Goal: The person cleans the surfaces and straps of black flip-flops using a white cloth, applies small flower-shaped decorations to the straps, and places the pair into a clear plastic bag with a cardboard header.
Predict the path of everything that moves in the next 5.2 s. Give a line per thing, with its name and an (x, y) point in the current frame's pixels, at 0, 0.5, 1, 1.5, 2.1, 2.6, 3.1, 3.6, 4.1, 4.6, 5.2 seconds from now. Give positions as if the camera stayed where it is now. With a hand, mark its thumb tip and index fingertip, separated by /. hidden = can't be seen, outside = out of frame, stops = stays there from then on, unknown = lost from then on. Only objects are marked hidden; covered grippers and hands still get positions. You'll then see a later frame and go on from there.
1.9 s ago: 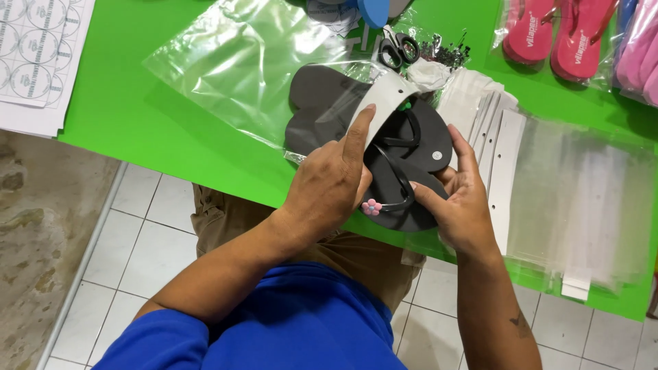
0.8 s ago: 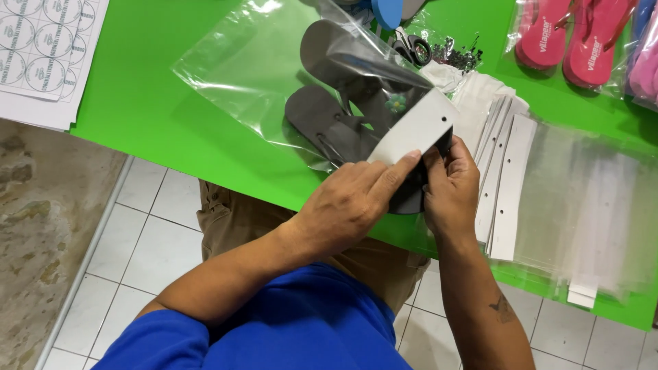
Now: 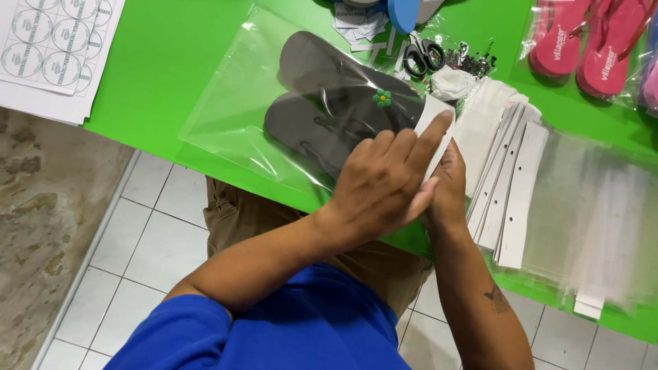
black flip-flop with green flower: (352, 84) (348, 89) (343, 87) (342, 95) (341, 90) (338, 87) (337, 87) (336, 87) (340, 91) (340, 92) (341, 96)
black flip-flop with pink flower: (331, 144) (331, 145) (322, 138) (325, 152) (334, 149) (322, 146) (318, 150) stops
clear plastic bag with cardboard header: (319, 108) (334, 117) (343, 128) (352, 134) (352, 133) (350, 131) (349, 133) (349, 132) (351, 134) (348, 132) (346, 130)
left hand: (435, 179)/(446, 113) (456, 154)/(507, 124) (390, 133)/(396, 98) (274, 94)/(253, 75) (263, 95)/(251, 74) (244, 93)/(245, 69) (267, 95)/(263, 76) (273, 100)/(266, 75) (273, 102)/(269, 70) (283, 92)/(295, 53) (289, 93)/(294, 52)
right hand: (413, 147)/(407, 150) (422, 122)/(420, 116) (412, 134)/(426, 120) (392, 166)/(403, 177) (395, 196)/(392, 159) (397, 195)/(392, 161) (383, 208)/(406, 173) (372, 190)/(396, 179) (401, 161)/(424, 132) (407, 150)/(409, 166) (368, 174)/(404, 120)

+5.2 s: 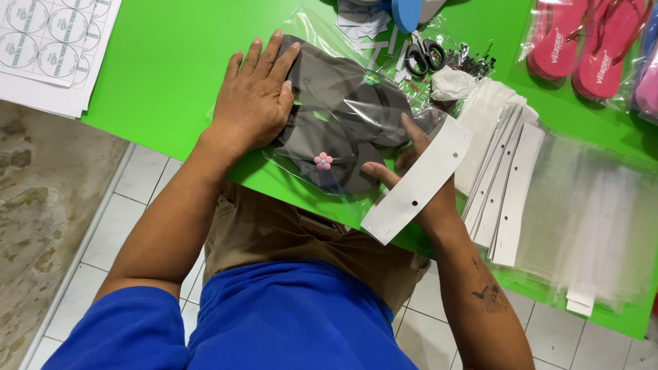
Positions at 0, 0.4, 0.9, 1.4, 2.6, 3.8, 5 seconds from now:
left hand: (289, 86)/(295, 45) (293, 65)/(283, 32) (283, 33)/(279, 13) (284, 71)/(282, 41) (237, 70)/(212, 123) (318, 4)/(311, 18) (384, 8)/(369, 10)
right hand: (369, 169)/(405, 115) (400, 152)/(421, 119) (406, 119)/(400, 149) (383, 192)/(418, 124) (380, 244)/(400, 257) (489, 106)/(466, 128) (505, 107)/(490, 121)

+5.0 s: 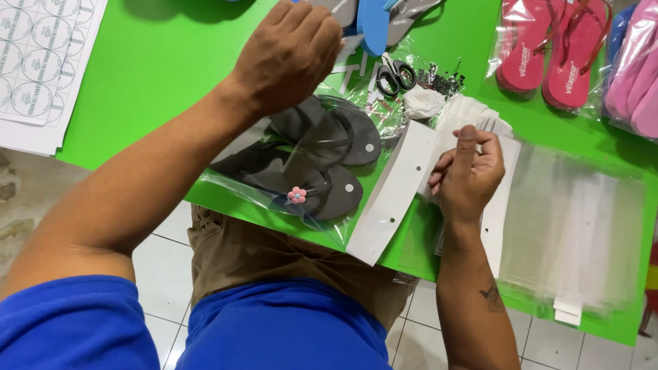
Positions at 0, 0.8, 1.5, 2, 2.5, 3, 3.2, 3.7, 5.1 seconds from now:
black flip-flop with green flower: (308, 123) (308, 123) (308, 123) (308, 123) (308, 123) (308, 123) (308, 123) (308, 123) (307, 146)
black flip-flop with pink flower: (283, 175) (283, 175) (283, 175) (283, 175) (283, 175) (283, 175) (283, 175) (283, 175) (318, 209)
clear plastic bag with cardboard header: (314, 156) (314, 156) (314, 156) (314, 156) (305, 151) (305, 151) (306, 151) (303, 152) (331, 170)
small paper label with round logo: (349, 46) (379, 156) (377, 158) (437, 202) (366, 173) (354, 166) (351, 166) (350, 165) (379, 158)
left hand: (342, 39)/(328, 42) (375, 151)/(361, 147) (363, 143)/(358, 156) (219, 110)/(207, 112) (212, 121)/(201, 122) (212, 121)/(201, 121) (212, 123)/(202, 123) (213, 124)/(201, 124) (314, 107)/(299, 116)
right hand: (469, 127)/(457, 139) (399, 152)/(386, 160) (391, 155)/(392, 167) (450, 205)/(452, 216) (380, 178)/(382, 187) (369, 162)/(377, 172) (364, 165)/(373, 174) (411, 190)/(401, 203) (435, 163)/(429, 142)

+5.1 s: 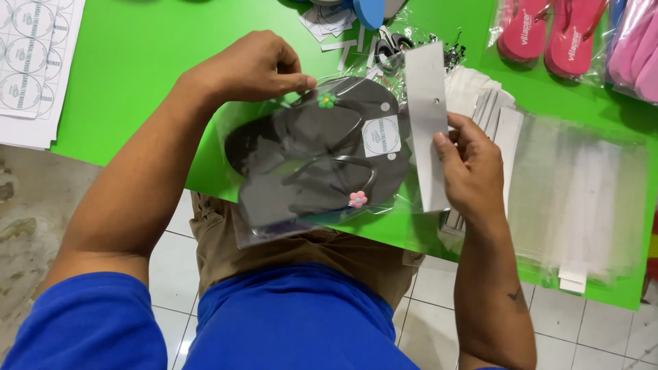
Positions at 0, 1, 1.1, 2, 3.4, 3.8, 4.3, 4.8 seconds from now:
black flip-flop with green flower: (311, 123) (326, 145) (330, 147) (333, 147) (319, 100) (301, 71) (318, 42) (296, 83)
black flip-flop with pink flower: (324, 187) (385, 164) (389, 165) (398, 158) (382, 82) (362, 36) outside (366, 54)
clear plastic bag with cardboard header: (334, 149) (364, 141) (366, 144) (367, 134) (348, 81) (324, 46) (336, 13) (324, 60)
small paper label with round logo: (381, 136) (379, 96) (380, 97) (376, 93) (335, 24) outside outside outside
left hand: (313, 85)/(298, 96) (344, 25)/(355, 50) (352, 38)/(351, 67) (347, 37)/(346, 64) outside/(280, 8) outside outside outside
right hand: (439, 136)/(433, 116) (463, 80)/(465, 91) (466, 77)/(465, 87) (460, 68)/(457, 94) (459, 79)/(418, 89) (433, 92)/(424, 132) (344, 148)/(339, 159) (514, 97)/(467, 142)

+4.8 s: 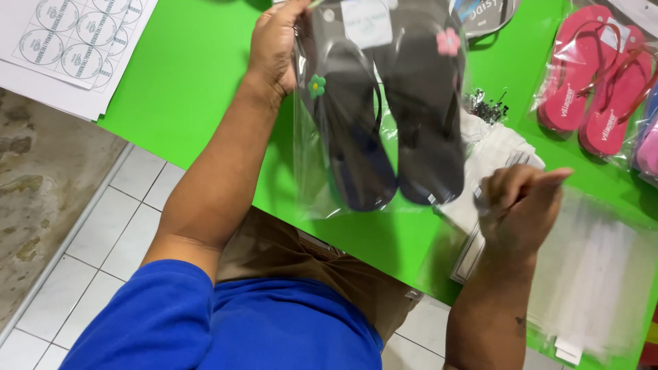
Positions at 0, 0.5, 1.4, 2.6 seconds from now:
black flip-flop with green flower: (347, 111) (364, 185) (369, 179) (372, 149)
black flip-flop with pink flower: (427, 103) (421, 213) (426, 207) (434, 160)
clear plastic bag with cardboard header: (382, 98) (400, 177) (406, 174) (404, 133)
small paper label with round logo: (367, 22) (420, 144) (421, 141) (409, 94)
left hand: outside/(307, 7) (409, 82)/(395, 108) (406, 82)/(395, 100) (370, 36)/(386, 54)
right hand: (566, 177)/(505, 205) (503, 133)/(503, 158) (522, 128)/(498, 144) (522, 146)/(460, 131)

